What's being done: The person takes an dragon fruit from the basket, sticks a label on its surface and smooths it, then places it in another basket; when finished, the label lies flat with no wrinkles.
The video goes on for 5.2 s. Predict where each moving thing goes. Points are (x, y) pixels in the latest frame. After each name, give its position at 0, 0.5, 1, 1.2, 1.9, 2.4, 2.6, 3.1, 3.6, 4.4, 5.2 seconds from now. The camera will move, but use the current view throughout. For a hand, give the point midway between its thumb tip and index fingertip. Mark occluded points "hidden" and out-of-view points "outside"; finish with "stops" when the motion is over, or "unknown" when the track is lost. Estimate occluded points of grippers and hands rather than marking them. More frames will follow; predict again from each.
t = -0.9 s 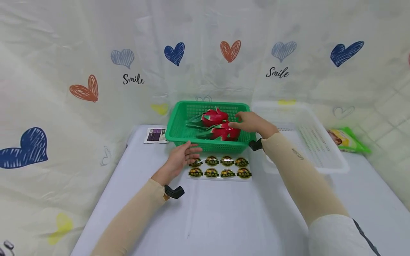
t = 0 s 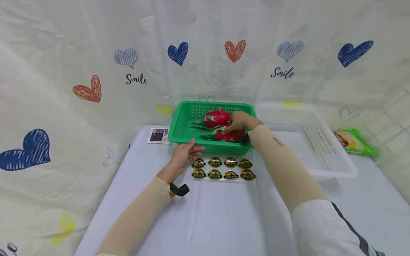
red dragon fruit: (229, 134) (230, 134) (229, 131) (228, 128) (229, 124) (237, 141) (238, 151) (236, 188) (232, 204) (231, 207) (234, 208)
left hand: (203, 143) (204, 144) (204, 144) (204, 144) (203, 143) (203, 142) (203, 142) (203, 142) (203, 141) (202, 141) (211, 157)
right hand: (234, 129) (236, 131) (234, 126) (233, 124) (238, 119) (247, 135) (248, 146) (244, 183) (240, 200) (237, 204) (245, 172)

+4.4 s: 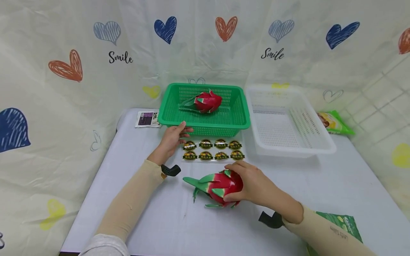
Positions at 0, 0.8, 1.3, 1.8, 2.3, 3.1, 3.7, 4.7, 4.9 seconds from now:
sheet of gold labels: (213, 150) (213, 150) (216, 154) (222, 157) (222, 156) (213, 150) stops
round gold and black label: (206, 144) (206, 144) (206, 144) (214, 148) (215, 148) (222, 143) (233, 172) (238, 188) (238, 188)
left hand: (194, 126) (203, 141) (205, 145) (211, 147) (211, 146) (202, 141) (212, 144) (236, 186) (234, 184)
right hand: (230, 184) (237, 154) (226, 149) (222, 145) (222, 144) (234, 147) (240, 167) (251, 188) (250, 187)

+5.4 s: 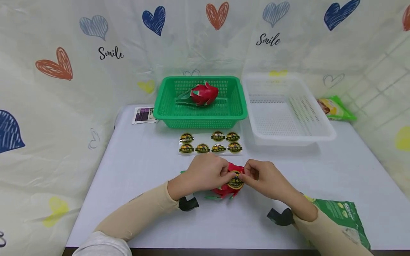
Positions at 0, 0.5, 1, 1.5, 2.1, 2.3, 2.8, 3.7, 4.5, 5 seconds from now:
red dragon fruit: (226, 182) (226, 182) (227, 182) (225, 182) (225, 182) (225, 182) (225, 182) (219, 181) (232, 189) (259, 163)
round gold and black label: (235, 180) (236, 180) (236, 177) (235, 179) (234, 180) (234, 180) (234, 180) (233, 183) (249, 186) (278, 158)
left hand: (232, 177) (230, 174) (235, 184) (230, 179) (227, 176) (227, 177) (230, 185) (245, 114) (253, 106) (252, 105)
right hand: (249, 180) (249, 175) (251, 182) (254, 182) (248, 175) (250, 178) (252, 183) (227, 180) (238, 187) (265, 160)

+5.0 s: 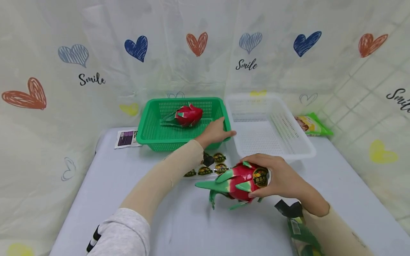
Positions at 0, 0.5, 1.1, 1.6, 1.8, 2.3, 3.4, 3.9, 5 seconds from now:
red dragon fruit: (244, 182) (258, 156) (262, 140) (267, 131) stops
round gold and black label: (261, 177) (276, 152) (280, 136) (282, 125) (280, 122) (274, 122) (279, 125) stops
left hand: (235, 124) (235, 124) (235, 126) (235, 125) (235, 124) (234, 124) (235, 124) (240, 136) (177, 141)
right hand: (249, 180) (267, 153) (272, 134) (275, 124) (275, 121) (271, 124) (281, 118) (273, 122) (223, 118)

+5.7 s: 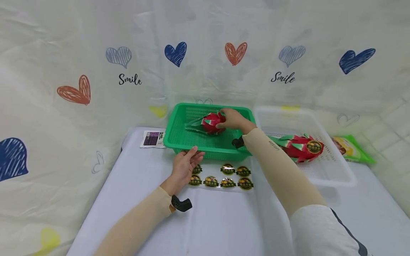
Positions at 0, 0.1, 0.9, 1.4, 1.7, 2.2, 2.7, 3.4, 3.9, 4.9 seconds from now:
red dragon fruit: (212, 124) (211, 124) (210, 123) (218, 117) (229, 118) (240, 139) (245, 174) (238, 217) (236, 227) (238, 235)
right hand: (224, 118) (222, 119) (217, 117) (226, 111) (239, 111) (249, 133) (257, 170) (248, 212) (245, 224) (240, 228)

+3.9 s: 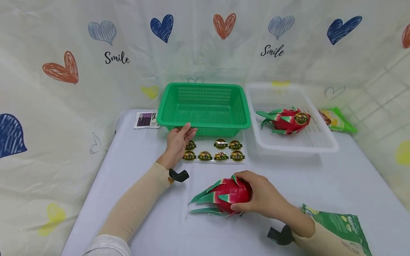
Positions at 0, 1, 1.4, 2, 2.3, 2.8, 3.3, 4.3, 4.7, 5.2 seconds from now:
left hand: (194, 124) (194, 124) (196, 125) (208, 147) (203, 145) (203, 148) (203, 144) stops
right hand: (237, 192) (233, 196) (237, 190) (236, 163) (223, 156) (213, 156) stops

